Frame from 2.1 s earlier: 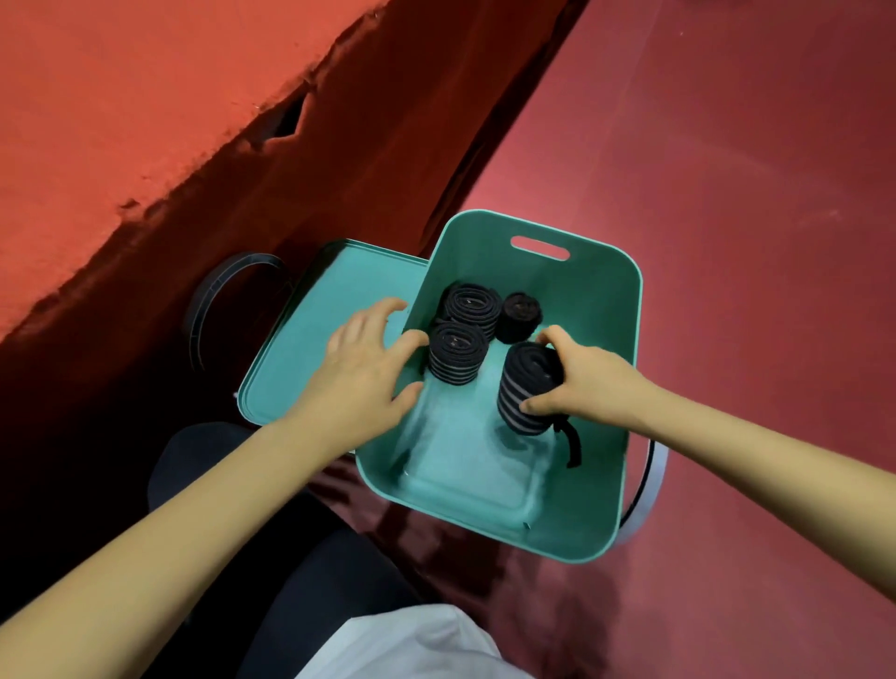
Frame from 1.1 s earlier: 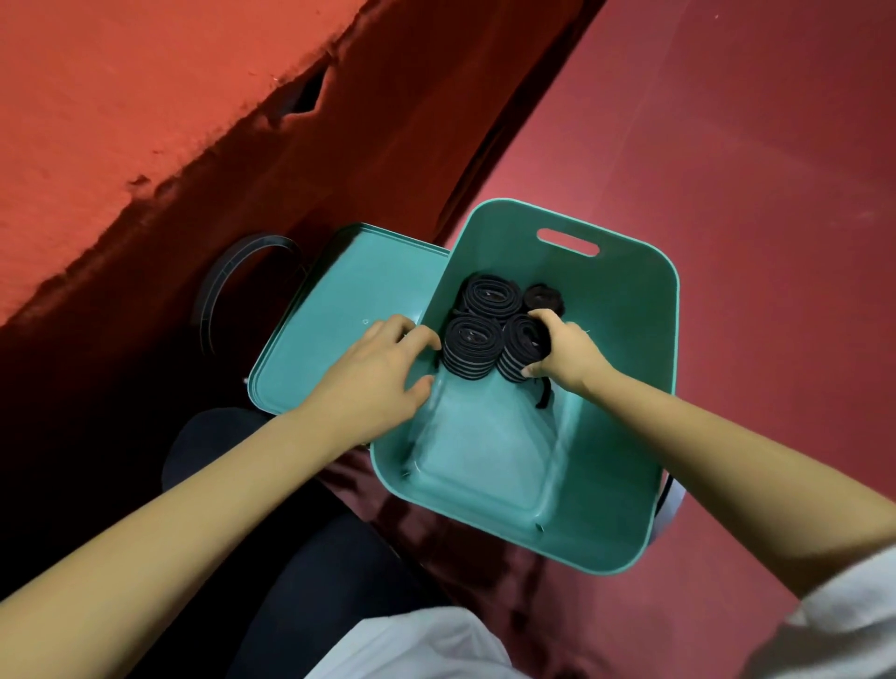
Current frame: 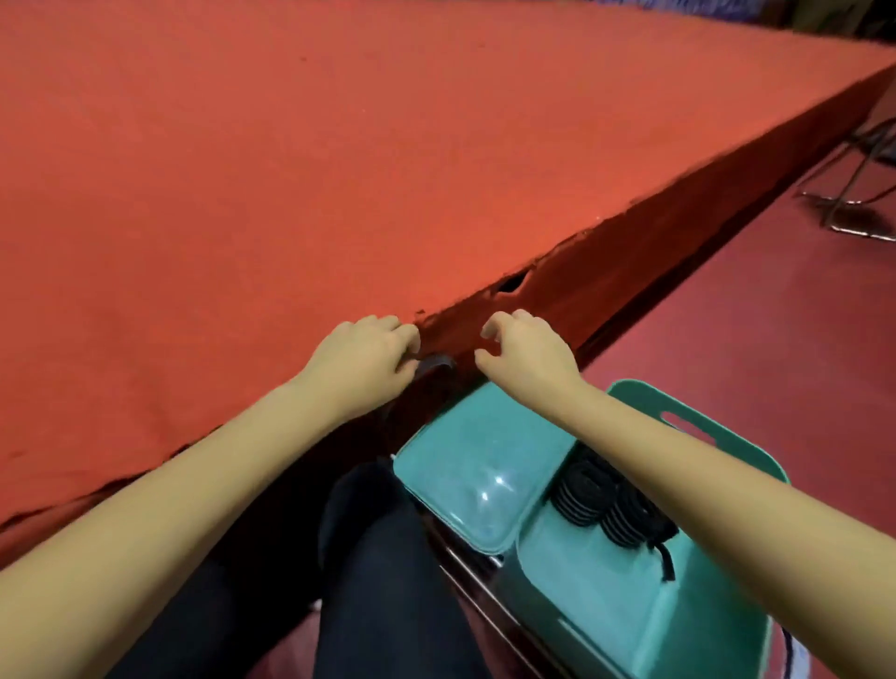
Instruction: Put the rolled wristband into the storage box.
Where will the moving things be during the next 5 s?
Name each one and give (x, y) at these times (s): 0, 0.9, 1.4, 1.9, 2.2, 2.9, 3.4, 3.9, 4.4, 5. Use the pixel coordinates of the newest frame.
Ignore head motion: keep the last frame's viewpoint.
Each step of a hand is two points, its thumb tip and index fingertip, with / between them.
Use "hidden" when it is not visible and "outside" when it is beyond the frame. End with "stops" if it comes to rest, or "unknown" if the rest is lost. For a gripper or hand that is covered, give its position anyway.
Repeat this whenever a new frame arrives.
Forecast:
small black pinstriped rolled wristband: hidden outside outside outside outside (530, 348) (699, 483) (698, 492) (681, 492) (674, 492)
small black pinstriped rolled wristband: hidden outside outside outside outside (481, 343) (614, 454) (618, 478) (615, 486) (611, 483)
left hand: (418, 354)/(416, 343) outside outside outside outside (475, 367)/(481, 332) (610, 474)/(618, 438) (617, 491)/(632, 455) (613, 496)/(624, 462) (611, 493)/(620, 460)
right hand: (476, 345)/(484, 330) outside outside outside outside (517, 367)/(525, 328) (688, 495)/(703, 460) (700, 499)/(716, 478) (700, 493)/(704, 477) (676, 504)/(671, 496)

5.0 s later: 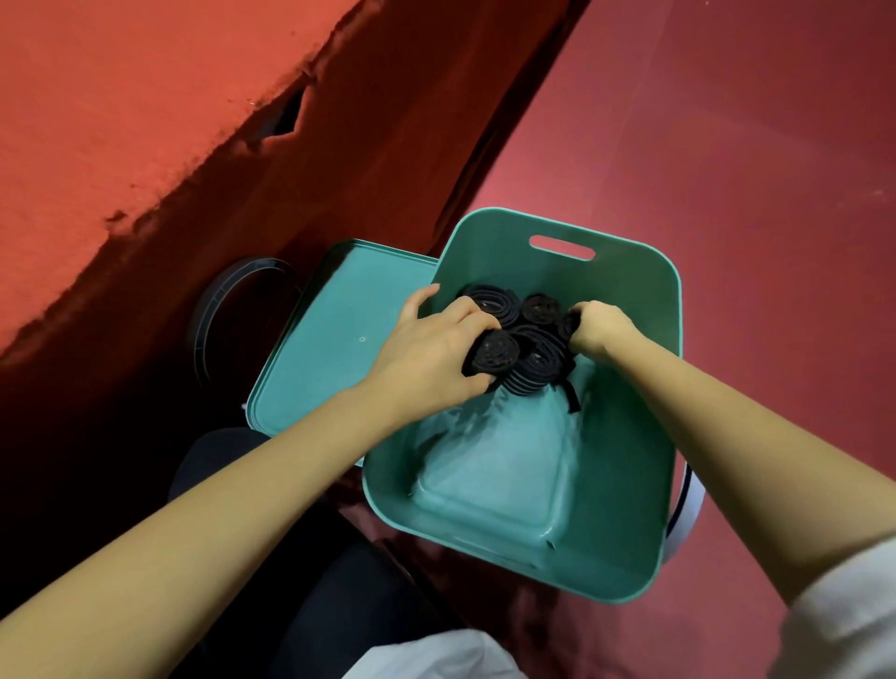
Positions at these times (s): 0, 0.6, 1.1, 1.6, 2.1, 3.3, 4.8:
small black pinstriped rolled wristband: (491, 353) (514, 360) (588, 330) (592, 340) (583, 367) (581, 367) hidden
left hand: (490, 368)/(493, 323) (511, 379)/(520, 328) (523, 374)/(541, 330) (532, 375)/(572, 330) (526, 380)/(552, 350) (533, 366)/(550, 341) unknown
right hand: (574, 339)/(569, 330) (529, 402)/(504, 332) (589, 350)/(601, 312) (609, 337)/(620, 315) (580, 374)/(591, 346) (583, 342)/(586, 330) outside

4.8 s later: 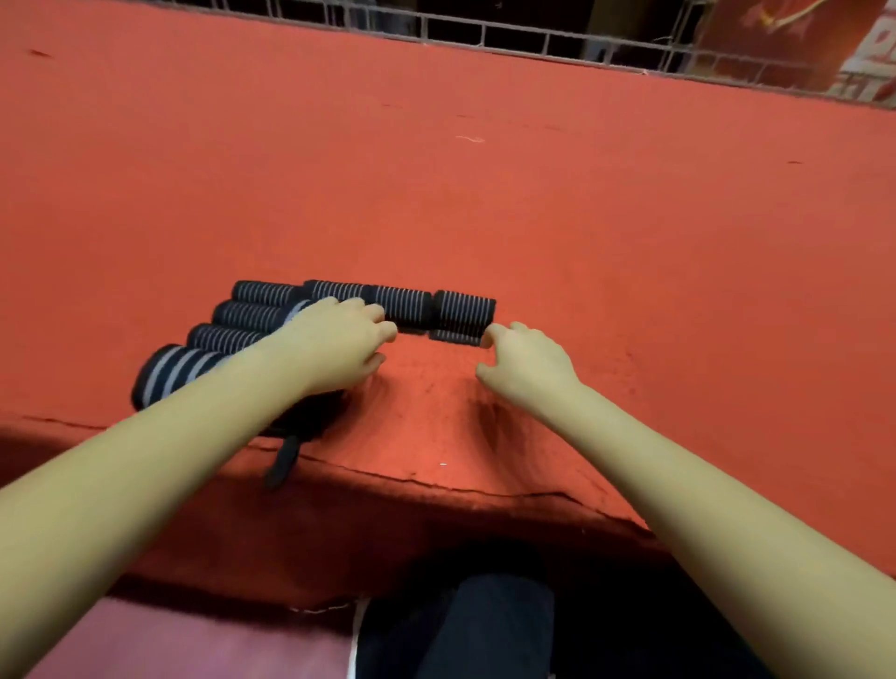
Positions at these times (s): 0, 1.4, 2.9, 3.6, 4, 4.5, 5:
large black rolled wristband with gray stripes: (298, 311) (324, 335) (546, 396) outside outside outside outside
large black rolled wristband with gray center band: (305, 413) (284, 404) (478, 389) outside outside outside outside
left hand: (396, 348)/(400, 327) (285, 432)/(312, 355) (485, 418)/(485, 363) outside outside outside outside
right hand: (480, 360)/(487, 340) (309, 370)/(341, 337) (532, 417)/(546, 360) outside outside outside outside

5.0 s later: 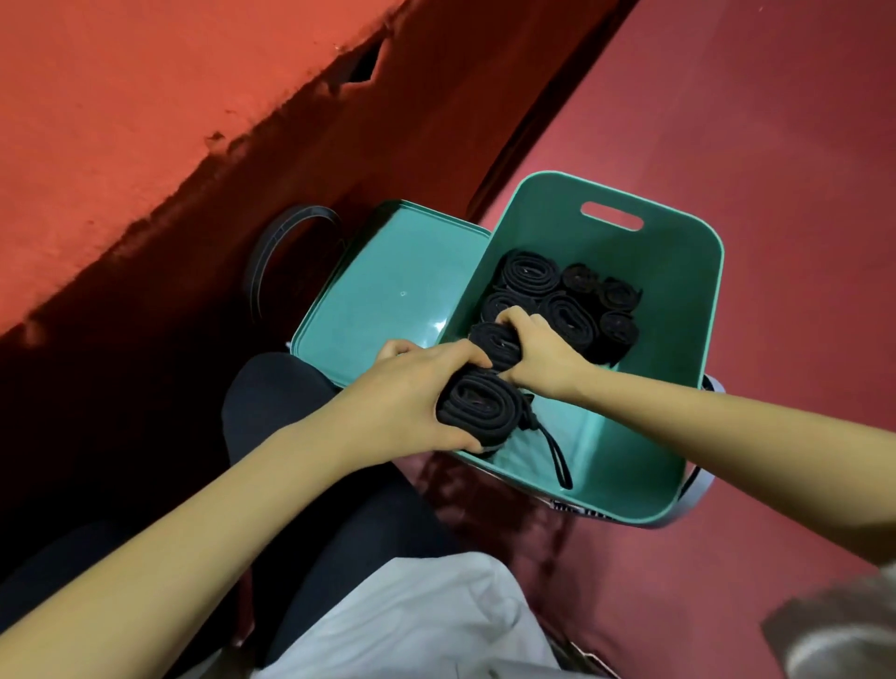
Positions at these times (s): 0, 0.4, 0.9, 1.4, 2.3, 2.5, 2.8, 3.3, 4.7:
large black rolled wristband with gray center band: (480, 409) (475, 402) (501, 396) (558, 384) (544, 366) (547, 370) (548, 366) (561, 371) (561, 371)
left hand: (489, 444)/(491, 364) (485, 439)/(490, 359) (511, 436)/(511, 356) (547, 410)/(560, 331) (466, 356)/(479, 318) (463, 356)/(475, 318) (467, 355)/(478, 315) (450, 283)/(455, 247) outside
right hand: (496, 380)/(495, 332) (488, 377)/(489, 330) (553, 353)/(518, 336) (564, 423)/(537, 333) (536, 388)/(553, 338) (562, 402)/(539, 332) (558, 397)/(537, 332) (523, 263)/(523, 245) outside

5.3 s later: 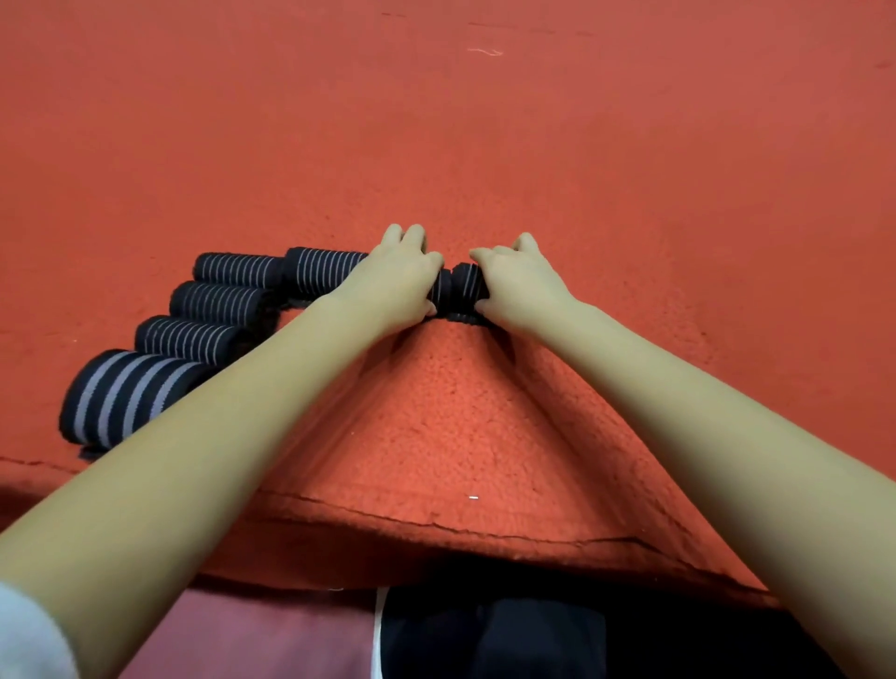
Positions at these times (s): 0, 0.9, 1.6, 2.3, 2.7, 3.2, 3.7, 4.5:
small black pinstriped rolled wristband: (473, 287) outside hidden outside outside hidden hidden outside
small black pinstriped rolled wristband: (431, 288) outside outside outside outside outside hidden outside
left hand: (432, 303)/(428, 262) outside outside outside outside outside outside outside
right hand: (483, 286)/(481, 260) outside unknown

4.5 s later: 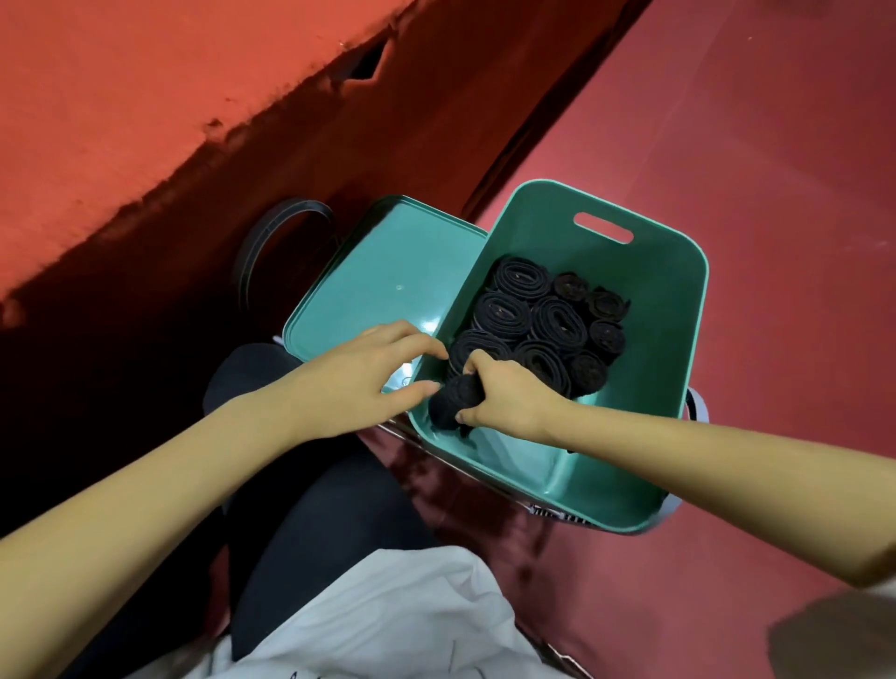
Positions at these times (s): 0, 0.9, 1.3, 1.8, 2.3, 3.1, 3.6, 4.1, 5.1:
small black pinstriped rolled wristband: (455, 400) (446, 399) (449, 400) (441, 411) hidden hidden hidden hidden hidden
left hand: (440, 389)/(451, 360) (433, 387)/(446, 362) (437, 386)/(449, 362) (372, 285)/(375, 268) outside unknown
right hand: (456, 418)/(467, 380) (453, 416)/(442, 380) (458, 404)/(455, 364) (459, 282)/(458, 251) outside unknown

